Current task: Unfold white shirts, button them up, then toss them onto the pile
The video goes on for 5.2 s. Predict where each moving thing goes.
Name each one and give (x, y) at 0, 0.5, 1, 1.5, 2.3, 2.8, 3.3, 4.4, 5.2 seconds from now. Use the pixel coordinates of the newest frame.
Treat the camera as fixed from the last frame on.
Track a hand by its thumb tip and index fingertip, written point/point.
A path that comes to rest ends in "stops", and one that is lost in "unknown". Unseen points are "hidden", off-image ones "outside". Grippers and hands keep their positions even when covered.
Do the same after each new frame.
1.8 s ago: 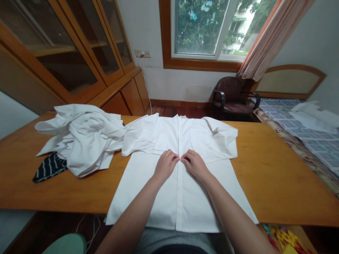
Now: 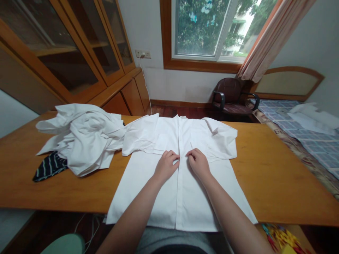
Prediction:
left hand: (179, 160)/(181, 159) (175, 168)/(177, 157) (174, 161)/(176, 151) (174, 168)/(177, 162) (179, 182)/(177, 184) stops
right hand: (192, 156)/(187, 157) (190, 155)/(185, 156) (185, 159)/(182, 158) (182, 184)/(181, 180) (182, 181)/(181, 183) stops

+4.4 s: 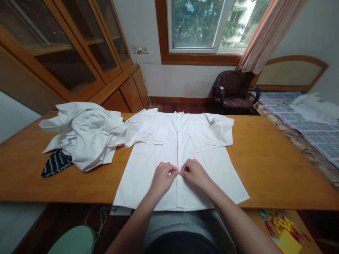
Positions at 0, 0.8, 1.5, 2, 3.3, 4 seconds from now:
white short-sleeved button-up shirt: (179, 153) (179, 153) (179, 153) (180, 153) (183, 164) (187, 164)
left hand: (178, 172)/(178, 174) (178, 172)/(178, 174) (178, 172)/(178, 174) (176, 171)/(179, 170) (182, 197)/(184, 202) (183, 155)/(181, 149)
right hand: (181, 173)/(182, 174) (182, 172)/(181, 174) (183, 171)/(179, 163) (187, 170)/(183, 171) (179, 152)/(183, 148) (203, 148)/(202, 144)

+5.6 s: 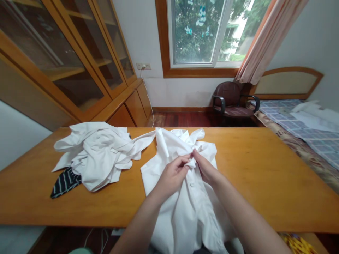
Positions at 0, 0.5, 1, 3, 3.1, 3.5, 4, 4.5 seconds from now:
white short-sleeved button-up shirt: (186, 188) (187, 187) (179, 170) hidden (43, 100) (95, 132) (91, 128) (92, 130)
left hand: (190, 166)/(191, 166) (178, 174)/(167, 153) unknown
right hand: (190, 152)/(182, 160) (189, 148)/(181, 145) (205, 135)/(200, 131) (192, 164)/(189, 165) (192, 165)/(189, 166) (192, 165)/(189, 166) stops

